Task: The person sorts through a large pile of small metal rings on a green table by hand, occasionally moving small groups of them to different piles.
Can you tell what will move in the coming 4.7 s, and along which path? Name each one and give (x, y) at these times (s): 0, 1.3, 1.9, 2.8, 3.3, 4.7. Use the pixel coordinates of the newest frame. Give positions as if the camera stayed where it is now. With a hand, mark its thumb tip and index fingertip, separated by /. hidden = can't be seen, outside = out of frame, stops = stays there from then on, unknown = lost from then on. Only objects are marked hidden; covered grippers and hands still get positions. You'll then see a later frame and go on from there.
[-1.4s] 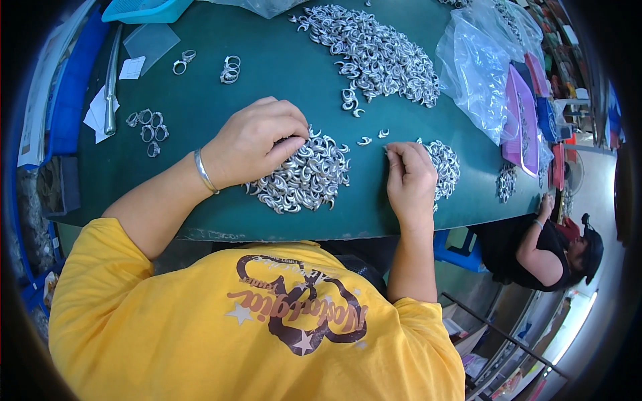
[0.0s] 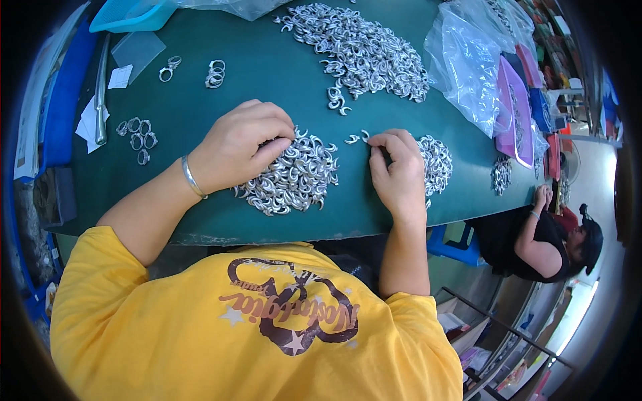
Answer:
right hand: (372, 145)/(375, 138) (365, 154)/(367, 153) (406, 157)/(407, 151) (373, 137)/(374, 131) (383, 147)/(384, 142) (362, 156)/(361, 150)

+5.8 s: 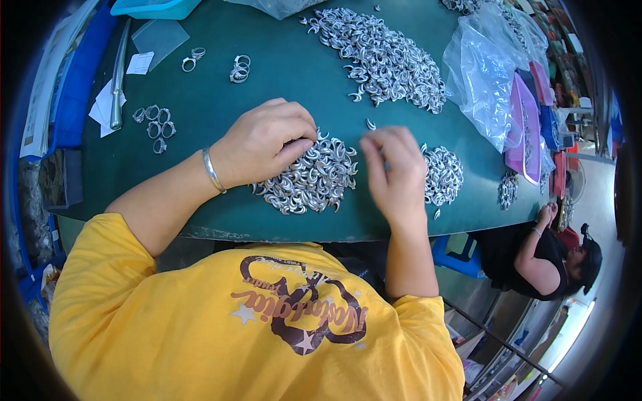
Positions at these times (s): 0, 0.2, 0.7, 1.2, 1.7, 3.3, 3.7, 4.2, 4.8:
small curved silver ring piece: hidden hidden hidden (353, 118) (353, 118) (353, 118) (353, 118) (353, 118) (365, 134)
right hand: (361, 144)/(364, 140) (371, 138)/(378, 136) (355, 107)/(349, 91) (389, 138)/(378, 126) (392, 152)/(391, 145) (375, 154)/(376, 148) (415, 151)/(415, 145) (376, 146)/(378, 144) (377, 144)/(378, 140)

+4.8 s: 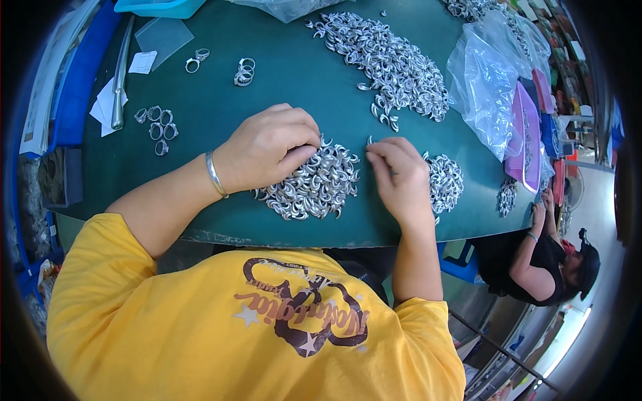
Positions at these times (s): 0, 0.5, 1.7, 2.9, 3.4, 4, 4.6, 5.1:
right hand: (381, 152)/(381, 147) (359, 160)/(359, 155) (392, 146)/(392, 141) (394, 136)/(395, 130) (370, 170)/(370, 163) (397, 176)/(399, 174) (381, 162)/(385, 157) (372, 163)/(378, 160)

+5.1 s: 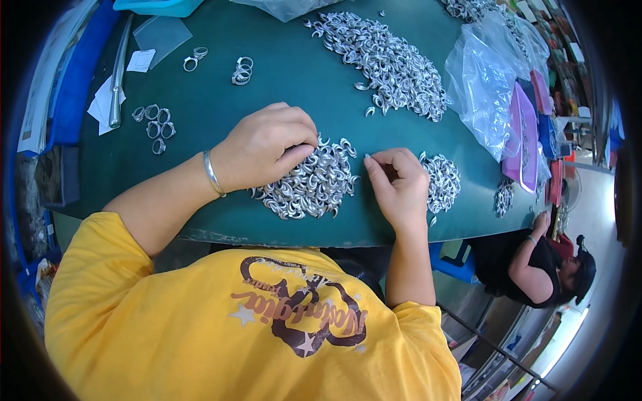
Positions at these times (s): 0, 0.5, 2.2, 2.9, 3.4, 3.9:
right hand: (368, 162)/(374, 160) (384, 135)/(382, 127) (384, 153)/(383, 148) (373, 150)/(376, 147) (375, 144)/(374, 138) (380, 147)/(381, 145)

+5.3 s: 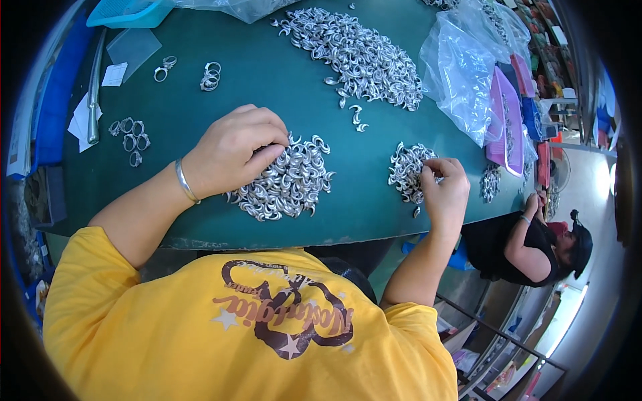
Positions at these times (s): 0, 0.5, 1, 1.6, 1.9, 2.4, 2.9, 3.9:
left hand: (277, 149)/(281, 145) (279, 150)/(281, 145) (278, 150)/(282, 144) (279, 151)/(282, 146) (276, 152)/(279, 146) (268, 146)/(272, 144) (262, 143)/(268, 140) (256, 140)/(262, 137)
right hand: (428, 168)/(428, 163) (372, 133)/(376, 128) (345, 136)/(348, 133) (342, 142)/(346, 138) (331, 154)/(331, 150) (343, 120)/(346, 117) (338, 112)/(342, 110) (334, 111)/(338, 108)

